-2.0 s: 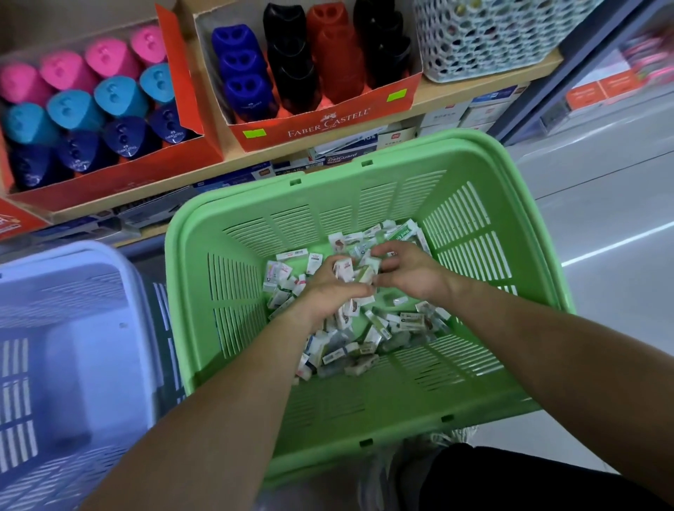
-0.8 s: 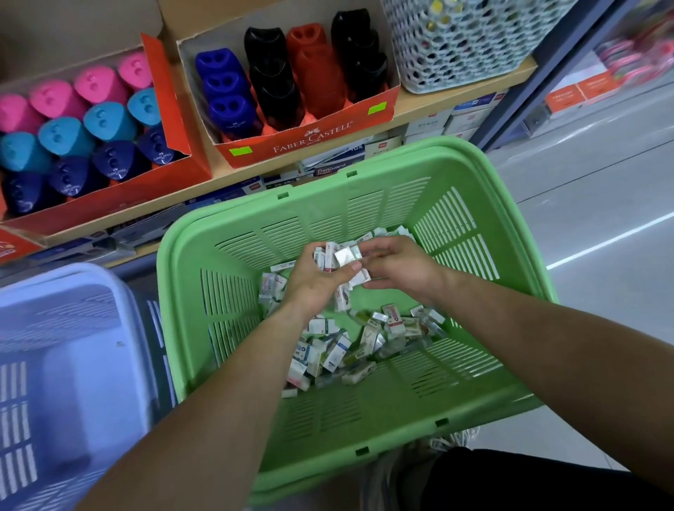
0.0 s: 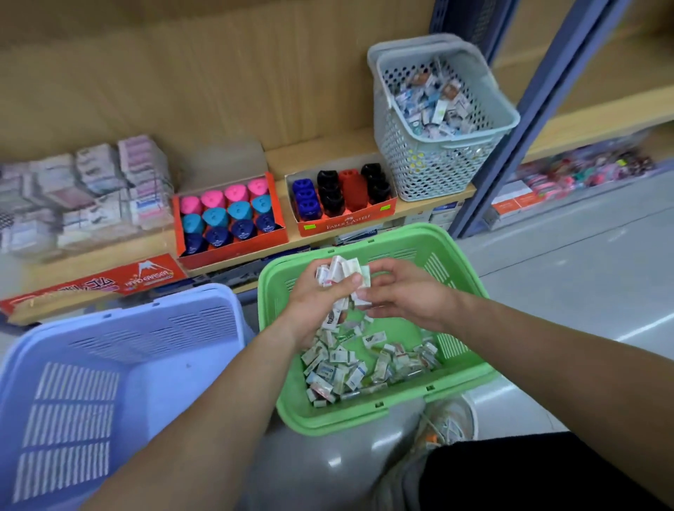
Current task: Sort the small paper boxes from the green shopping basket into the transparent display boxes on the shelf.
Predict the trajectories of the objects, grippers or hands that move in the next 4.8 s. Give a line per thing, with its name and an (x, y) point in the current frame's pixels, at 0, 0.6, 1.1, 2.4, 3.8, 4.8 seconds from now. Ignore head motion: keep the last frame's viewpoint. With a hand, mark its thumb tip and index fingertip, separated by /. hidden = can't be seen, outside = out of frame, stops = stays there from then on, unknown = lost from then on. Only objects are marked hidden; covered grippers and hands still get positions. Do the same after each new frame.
handful of small white eraser boxes: (341, 276) (311, 297) (320, 309) (325, 314) (318, 310) (274, 282)
white and pale green eraser box: hidden hidden hidden hidden (353, 306) (318, 276)
left hand: (366, 278)/(348, 265) (341, 304)/(329, 283) (348, 322)/(336, 305) (334, 320)/(327, 304) (330, 302)/(315, 293) (301, 280)/(286, 266)
right hand: (356, 300)/(355, 276) (337, 284)/(329, 273) (328, 305)/(323, 298) (338, 305)/(328, 298) (330, 307)/(335, 291) (316, 295)/(310, 272)

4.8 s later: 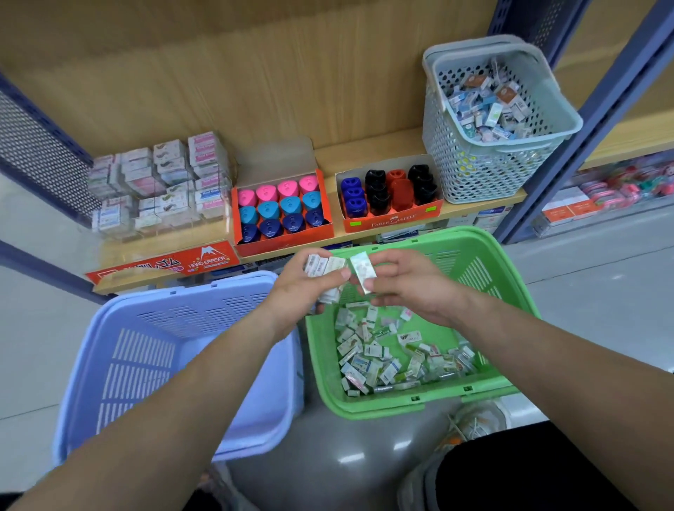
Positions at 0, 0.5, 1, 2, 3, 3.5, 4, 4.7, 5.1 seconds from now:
handful of small white eraser boxes: (324, 273) (193, 273) (59, 249) (44, 241) (64, 227) (68, 237) (67, 246) (64, 240) (64, 234)
white and pale green eraser box: (363, 271) (283, 239) (179, 208) (127, 208) (129, 209) (131, 209) (131, 209) hidden hidden
white and pale green eraser box: hidden hidden (78, 247) (61, 238) (97, 213) (138, 193) (137, 197) (113, 198) (113, 198)
white eraser box with pink stripe: hidden hidden hidden hidden hidden (73, 230) (71, 239) (76, 232) (105, 214)
left hand: (350, 273)/(335, 259) (225, 279)/(207, 258) (93, 248)/(70, 236) (71, 233)/(51, 224) (97, 229)/(82, 210) (94, 244)/(70, 222) (90, 250)/(66, 230) (95, 243)/(72, 222) (94, 239)/(73, 215)
right hand: (363, 288)/(358, 266) (286, 256)/(274, 234) (175, 205)/(172, 198) (106, 195)/(103, 202) (97, 205)/(87, 198) (143, 191)/(144, 184) (135, 189)/(137, 185) (85, 221)/(84, 222) (110, 205)/(102, 199)

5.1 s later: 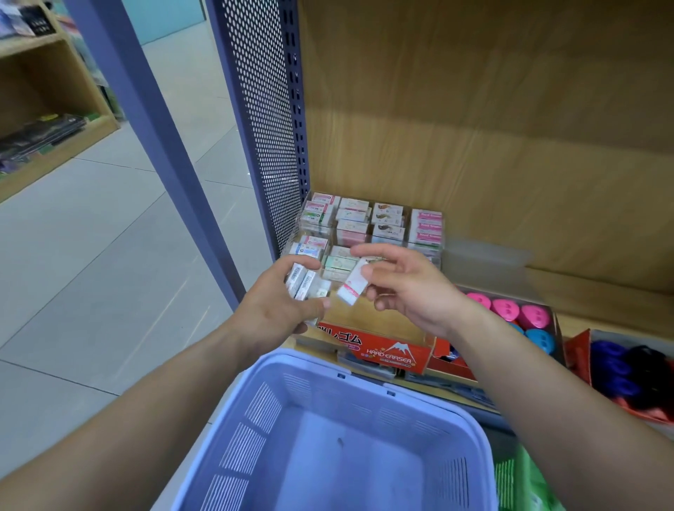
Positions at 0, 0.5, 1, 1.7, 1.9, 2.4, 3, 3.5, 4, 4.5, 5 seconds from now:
handful of small white eraser boxes: (305, 284) (316, 284) (266, 286) (246, 280) (260, 280) (259, 269) (268, 290) (267, 280) (294, 280) (287, 273) (257, 291)
white eraser box with pink stripe: (355, 281) (361, 281) (344, 257) (338, 226) (351, 226) stops
white and pale green eraser box: hidden hidden (280, 289) (264, 285) (277, 284) (309, 277) (374, 266) (340, 256) stops
white eraser box with brown picture: hidden hidden hidden hidden hidden hidden hidden (277, 283) (307, 285) (329, 280) (383, 261)
left hand: (330, 303)/(323, 268) (339, 302)/(331, 268) (289, 298)/(279, 269) (271, 292)/(257, 260) (285, 300)/(273, 261) (297, 295)/(283, 248) (294, 316)/(286, 280) (293, 303)/(283, 267) (326, 313)/(315, 269) (324, 297)/(316, 265) (282, 309)/(278, 288)
right hand: (363, 274)/(352, 260) (369, 287)/(365, 265) (352, 260)/(352, 251) (315, 228)/(317, 236) (289, 266)/(281, 273) (317, 280)/(311, 262) (375, 268)/(377, 262) (348, 257)/(342, 262) (312, 285)/(311, 282) (338, 276)/(330, 262) (393, 263)/(392, 256)

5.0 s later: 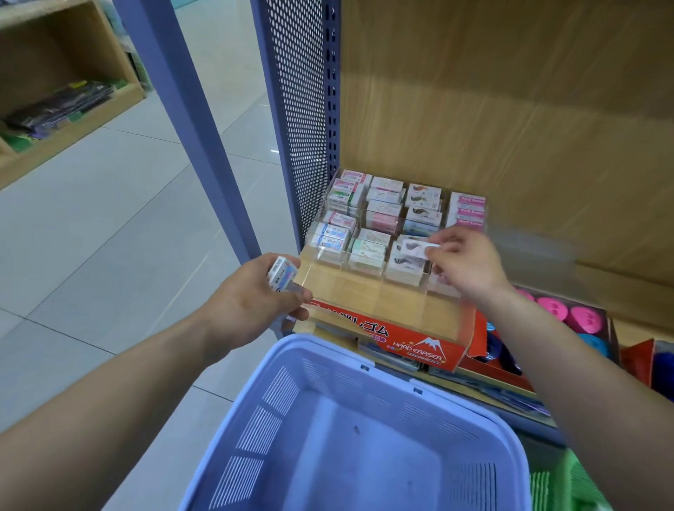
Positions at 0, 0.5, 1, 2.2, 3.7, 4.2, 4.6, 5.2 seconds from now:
handful of small white eraser boxes: (281, 274) (303, 279) (309, 279) (347, 269) (294, 271) (321, 279) hidden hidden
white eraser box with brown picture: (418, 249) (418, 234) (411, 238) stops
white and blue eraser box: hidden hidden (309, 277) (398, 280) (332, 240) stops
white and blue eraser box: hidden hidden hidden hidden (298, 275) (345, 285) (366, 258) (328, 227)
white eraser box with green picture: hidden hidden hidden hidden (288, 263) (319, 278) (290, 277) (279, 264)
left hand: (308, 295)/(304, 272) (330, 296)/(320, 279) (334, 293)/(328, 276) (366, 283)/(368, 270) (297, 292)/(303, 271) (342, 297)/(337, 283) (295, 290)/(291, 277) (266, 273)/(269, 255)
right hand: (429, 251)/(429, 243) (427, 234)/(430, 228) (427, 235)/(421, 236) (411, 278)/(407, 266) (351, 241)/(339, 237) (350, 286)/(351, 264) (376, 255)/(376, 248) (339, 227)/(330, 217)

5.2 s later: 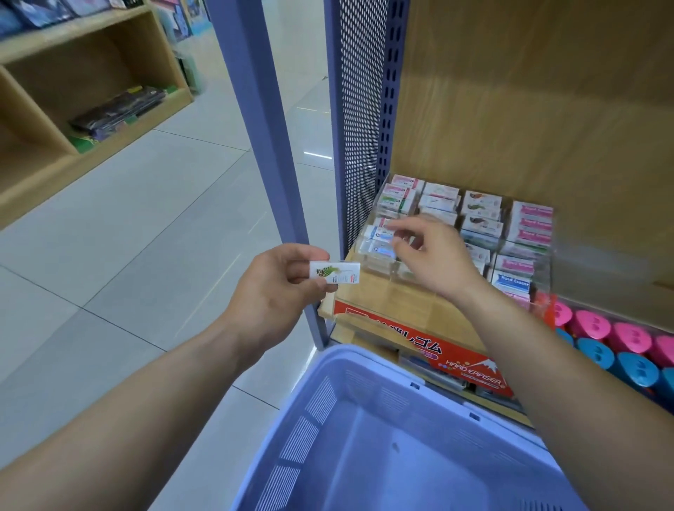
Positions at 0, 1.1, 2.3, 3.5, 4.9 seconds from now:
white eraser box with green picture: (335, 273) (473, 262) hidden hidden hidden
left hand: (322, 281)/(325, 263) (448, 318)/(448, 286) outside outside outside
right hand: (393, 236)/(384, 224) (473, 264)/(476, 257) outside outside outside

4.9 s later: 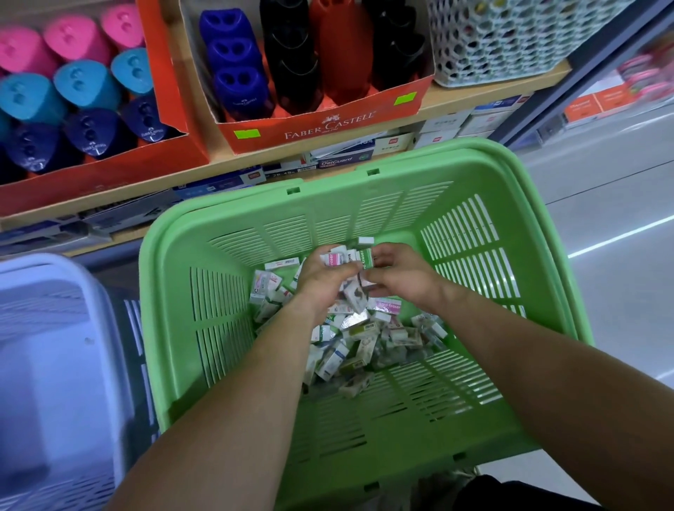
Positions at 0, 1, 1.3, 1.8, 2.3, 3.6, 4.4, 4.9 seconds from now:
handful of white and pink eraser boxes: (345, 259) (333, 266) (329, 266) (246, 293) hidden hidden hidden outside
white eraser box with dark green band: (365, 240) (356, 251) (356, 249) (327, 251) hidden outside outside outside
bright green and white eraser box: (365, 258) hidden hidden hidden hidden outside outside outside
left hand: (365, 265)/(338, 246) (360, 272)/(339, 255) (356, 272)/(334, 255) (307, 309)/(270, 270) unknown
right hand: (362, 280)/(357, 265) (355, 261)/(366, 239) (355, 252)/(365, 258) (346, 247)/(328, 229) unknown

